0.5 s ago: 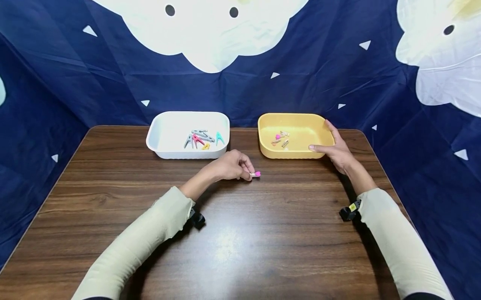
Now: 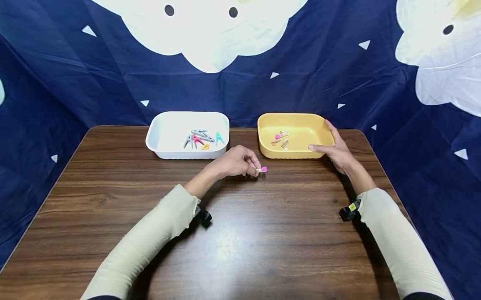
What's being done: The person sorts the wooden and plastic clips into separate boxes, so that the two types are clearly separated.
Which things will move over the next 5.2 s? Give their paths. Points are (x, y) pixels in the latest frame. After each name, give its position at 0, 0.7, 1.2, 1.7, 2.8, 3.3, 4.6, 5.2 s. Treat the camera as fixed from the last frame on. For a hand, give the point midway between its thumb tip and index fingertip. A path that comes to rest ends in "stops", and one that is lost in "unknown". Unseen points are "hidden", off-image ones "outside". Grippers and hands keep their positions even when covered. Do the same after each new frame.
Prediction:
wooden clip with pink decoration: (262, 169) (271, 157) (275, 147) (276, 139) (283, 125) (287, 124) hidden hidden
left hand: (252, 174) (261, 162) (265, 152) (268, 143) (275, 130) (280, 125) (254, 121) (227, 125)

